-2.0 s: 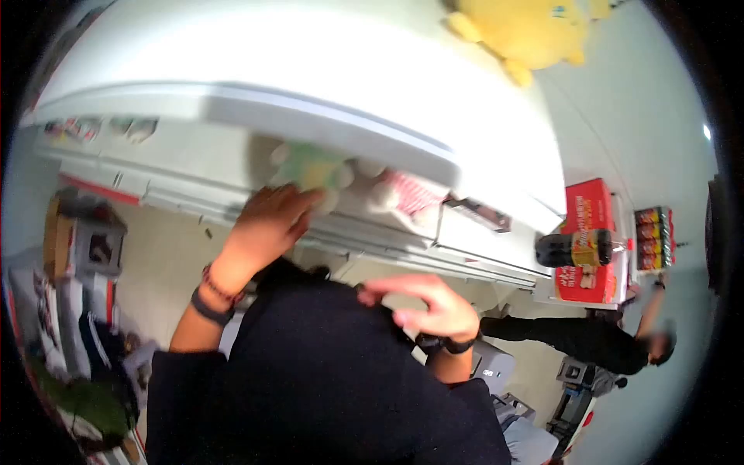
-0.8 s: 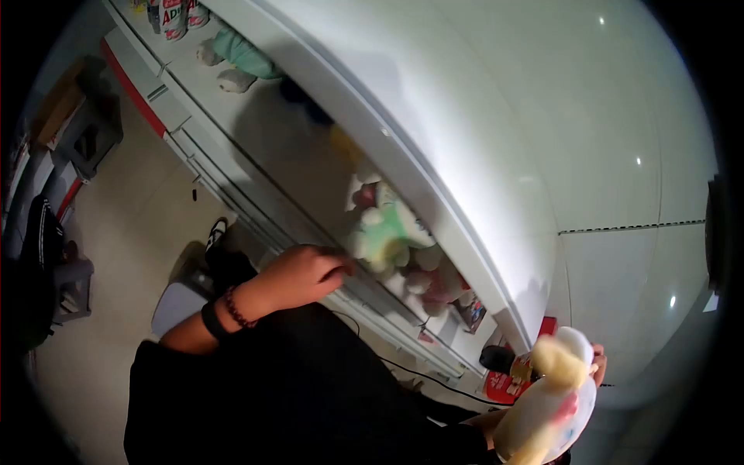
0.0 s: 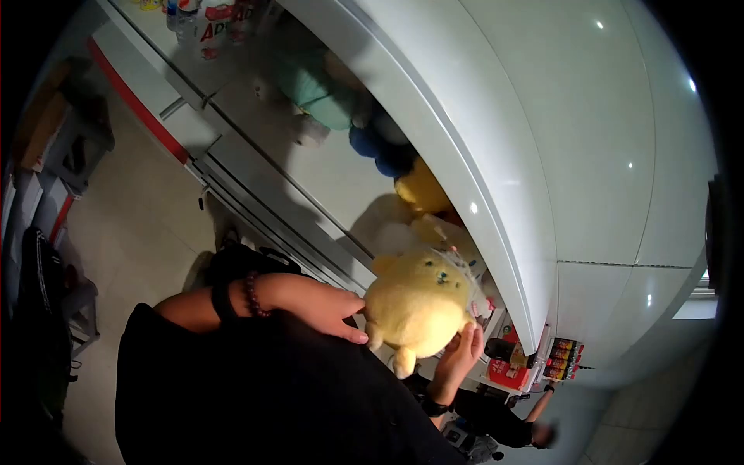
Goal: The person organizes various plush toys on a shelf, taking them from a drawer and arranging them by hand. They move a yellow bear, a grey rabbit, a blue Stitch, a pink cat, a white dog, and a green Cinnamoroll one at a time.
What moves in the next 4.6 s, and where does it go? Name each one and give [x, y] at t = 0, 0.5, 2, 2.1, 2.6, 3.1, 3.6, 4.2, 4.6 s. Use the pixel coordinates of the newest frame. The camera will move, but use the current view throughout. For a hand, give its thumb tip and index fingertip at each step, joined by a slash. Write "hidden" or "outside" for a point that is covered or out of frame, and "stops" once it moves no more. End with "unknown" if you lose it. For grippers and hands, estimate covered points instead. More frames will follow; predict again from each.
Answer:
yellow plush with white floppy ears: [421, 300] [383, 174] stops
grey rabbit plush in teal dress: [320, 91] [320, 91] [320, 91] [320, 91] [320, 91] hidden hidden hidden [243, 168]
left hand: [362, 342]/[363, 316] [343, 213]/[338, 180] [270, 197]/[271, 192] [272, 194]/[274, 192] [286, 138]/[289, 130] [331, 124]/[333, 106] [335, 108]/[341, 89] [333, 101]/[333, 74] [252, 127]/[253, 92]
right hand: [474, 324]/[466, 324] [421, 243]/[433, 227] [361, 233]/[360, 226] [351, 219]/[346, 221] [367, 244]/[363, 236] [368, 255]/[362, 247] [376, 254]/[368, 250] [378, 257]/[369, 252] [382, 262]/[374, 259]

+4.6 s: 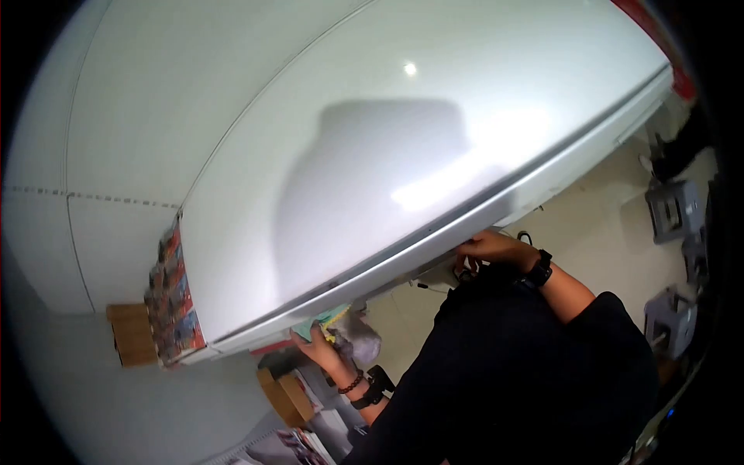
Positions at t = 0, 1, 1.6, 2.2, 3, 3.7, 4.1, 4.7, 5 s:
yellow plush with white floppy ears: [359, 255] [359, 255] [359, 255] [359, 255] [418, 248] [458, 255] [669, 255] [211, 95] [219, 94]
grey rabbit plush in teal dress: [339, 331] outside [165, 184] [167, 193] stops
left hand: [314, 324]/[296, 314] [298, 459]/[263, 455] [179, 224]/[163, 222] [234, 362]/[233, 323] [408, 254]/[371, 228] [427, 308]/[418, 269] [410, 302]/[418, 292] [366, 307]/[377, 302] [363, 304]/[375, 302]
right hand: [458, 249]/[452, 254] [480, 258]/[470, 259] [522, 227]/[514, 233] [508, 232]/[496, 229] [487, 254]/[474, 247] [506, 285]/[488, 244] [663, 125]/[619, 33] [192, 104]/[220, 84] [221, 90]/[261, 56]

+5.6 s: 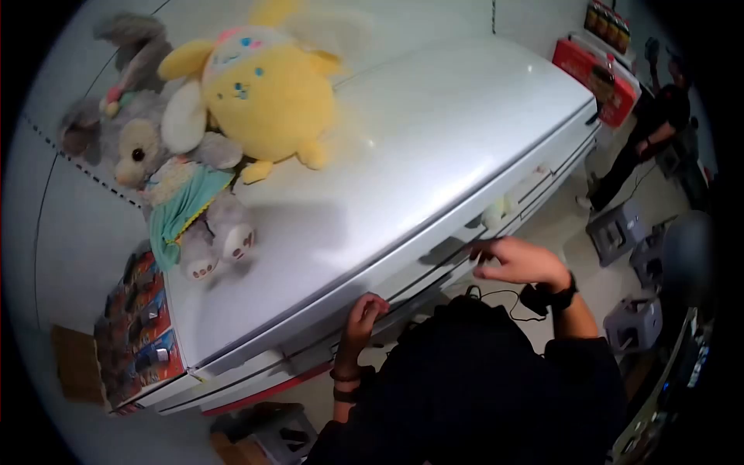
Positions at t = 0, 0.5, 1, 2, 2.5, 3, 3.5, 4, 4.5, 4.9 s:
green Cinnamoroll plush: [498, 212] [505, 223] [513, 236] [381, 19] [376, 35] stops
white dog plush in pink checked shorts: [532, 170] [532, 170] [532, 170] [532, 170] [532, 170] [532, 170] [532, 170] [538, 170] [637, 98] outside
left hand: [376, 302]/[383, 304] [396, 296]/[403, 300] [381, 303]/[386, 306] [358, 319]/[366, 319] [358, 317]/[366, 319] [369, 306]/[369, 309] [395, 297]/[391, 297] [471, 227]/[468, 229] [503, 216]/[501, 219] [503, 234]/[496, 236]
right hand: [478, 273]/[470, 255] [477, 203]/[501, 166] [529, 258]/[527, 195] [383, 37]/outside [473, 56]/[460, 7] [473, 199]/[479, 181] [482, 177]/[489, 160] [532, 160]/[546, 131] [630, 119]/[645, 101] [510, 19]/outside

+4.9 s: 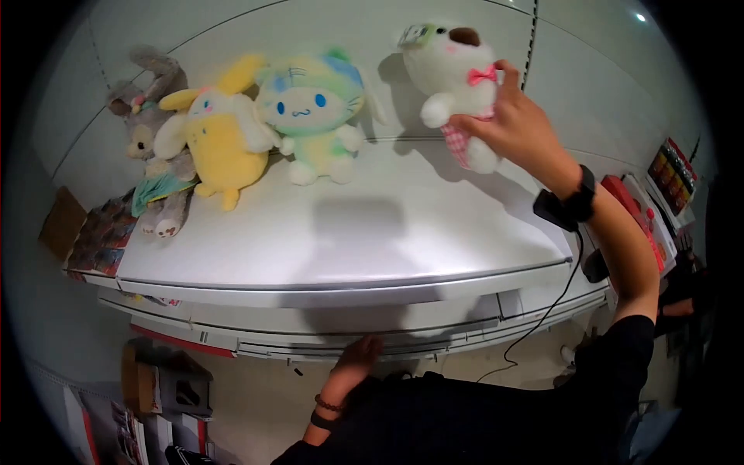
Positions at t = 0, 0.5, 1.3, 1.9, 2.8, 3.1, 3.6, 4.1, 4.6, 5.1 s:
white dog plush in pink checked shorts: [459, 93] [406, 100] [410, 107] stops
pink cat plush: hidden hidden [377, 282] [426, 318] [647, 200] [532, 102] [499, 116] [501, 103] [503, 93] [501, 94]
left hand: [380, 345]/[379, 343] [381, 344]/[378, 342] [368, 284]/[361, 273] [383, 364]/[395, 333] [399, 349]/[404, 352] [379, 352]/[383, 357] [367, 355]/[372, 357] [383, 343]/[387, 350] stops
right hand: [457, 127]/[495, 64] [442, 131]/[445, 74] [455, 365]/[440, 347] [456, 316]/[431, 305] [655, 217]/[651, 199] [555, 106]/[558, 98] [521, 144]/[526, 113] [522, 136]/[537, 101] [521, 119]/[534, 82] [523, 124]/[531, 88]

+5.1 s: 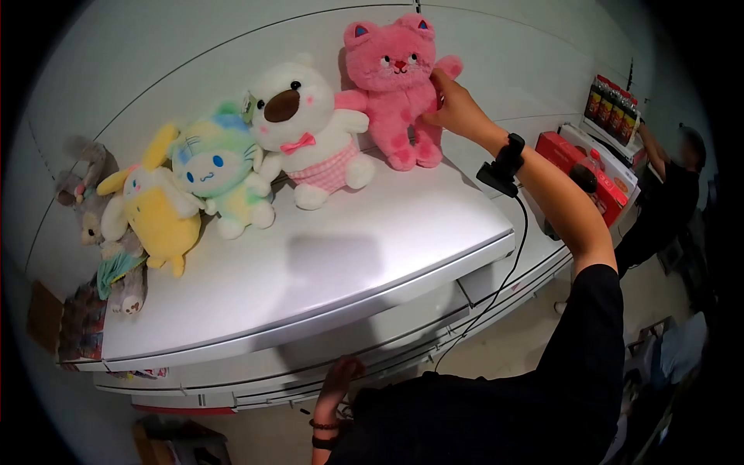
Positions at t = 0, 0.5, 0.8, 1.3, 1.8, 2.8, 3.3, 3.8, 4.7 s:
red dragon-costume doll: hidden hidden hidden [424, 254] [425, 237] [330, 364] [178, 452] [77, 348] [127, 260]
left hand: [353, 363]/[361, 364] [352, 361]/[360, 364] [355, 362]/[362, 368] [360, 331]/[365, 333] [408, 249]/[406, 256] [361, 387]/[356, 379] [187, 429]/[182, 419] [110, 368]/[102, 356] [155, 305]/[142, 286]
right hand: [425, 115]/[425, 76] [427, 122]/[440, 63] [488, 138]/[508, 100] [465, 332]/[460, 310] [452, 349]/[448, 337] [373, 387]/[343, 348] [301, 367]/[290, 365] [295, 358]/[292, 353] [308, 358]/[298, 354]

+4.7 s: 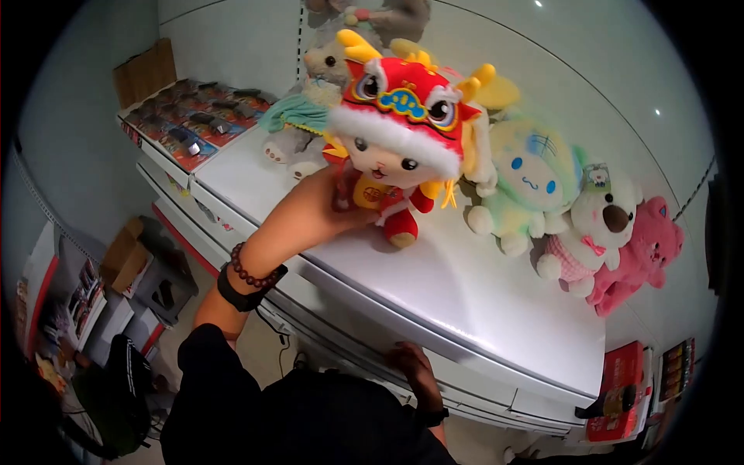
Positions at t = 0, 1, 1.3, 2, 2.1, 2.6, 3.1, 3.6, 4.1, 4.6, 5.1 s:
fluffy yellow bear plush: hidden [433, 274] [429, 273] [358, 350] [367, 351] [438, 464] [508, 211] stops
blue Stitch plush: [362, 251] [362, 251] [362, 251] hidden hidden hidden hidden hidden hidden [392, 389] outside
left hand: [375, 224]/[364, 182] [245, 331]/[248, 333] [244, 317]/[247, 317] [338, 336]/[360, 316] [345, 349]/[366, 331] [327, 343]/[346, 346] [313, 323]/[320, 328] [333, 288]/[334, 291] [345, 280]/[346, 281] [356, 405]/[373, 405] [372, 387]/[385, 390]
right hand: [406, 358]/[397, 345] [432, 292]/[420, 296] [421, 296]/[424, 304] [353, 384]/[343, 398] [365, 390]/[366, 394] [437, 432]/[495, 410] [476, 257]/[544, 245] [450, 369]/[466, 346] [433, 408]/[437, 399] [419, 393]/[433, 368] outside

